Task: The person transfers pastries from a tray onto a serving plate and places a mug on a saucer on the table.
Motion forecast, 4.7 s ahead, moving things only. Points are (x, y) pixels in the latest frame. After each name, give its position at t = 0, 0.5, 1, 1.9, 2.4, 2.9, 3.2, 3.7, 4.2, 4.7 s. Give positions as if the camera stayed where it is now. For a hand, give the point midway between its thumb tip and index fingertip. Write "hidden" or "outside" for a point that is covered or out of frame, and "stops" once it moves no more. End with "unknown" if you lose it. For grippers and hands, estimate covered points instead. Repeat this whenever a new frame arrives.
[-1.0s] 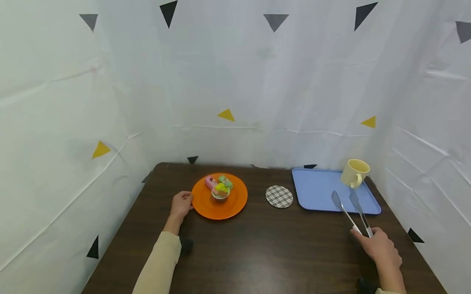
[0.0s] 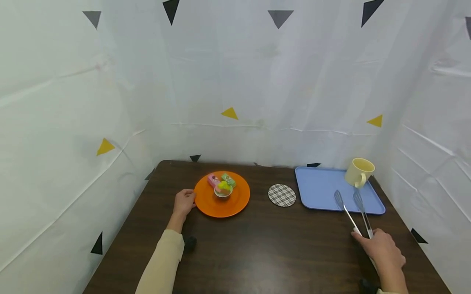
metal tongs with white handles: (361, 225) (362, 226) (356, 215) stops
yellow mug: (360, 171) (360, 171) (360, 171) (360, 171) (359, 171) (360, 171) (359, 172) (356, 171) (353, 164) (333, 161)
left hand: (198, 190) (195, 191) (208, 168) (266, 183) (270, 186) (268, 192) (268, 191) stops
right hand: (358, 232) (362, 229) (371, 202) (368, 176) (361, 173) (361, 173) (362, 173) (361, 175) (358, 168) (341, 163)

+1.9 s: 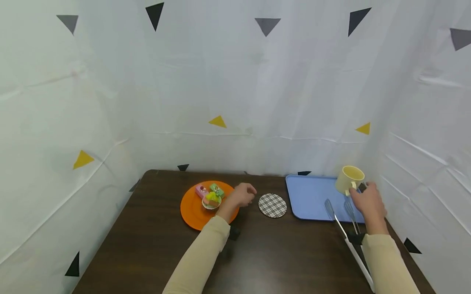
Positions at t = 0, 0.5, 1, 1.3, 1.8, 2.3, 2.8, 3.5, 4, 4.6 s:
yellow mug: (350, 179) (350, 178) (350, 178) (350, 179) (347, 179) (343, 171) (323, 169) (297, 180) (283, 191) (276, 194)
left hand: (256, 192) (261, 195) (259, 201) (258, 200) (260, 201) (260, 200) stops
right hand: (358, 184) (351, 181) (351, 181) (353, 180) (351, 182) (349, 176) (332, 171) (308, 181) (295, 190) (287, 194)

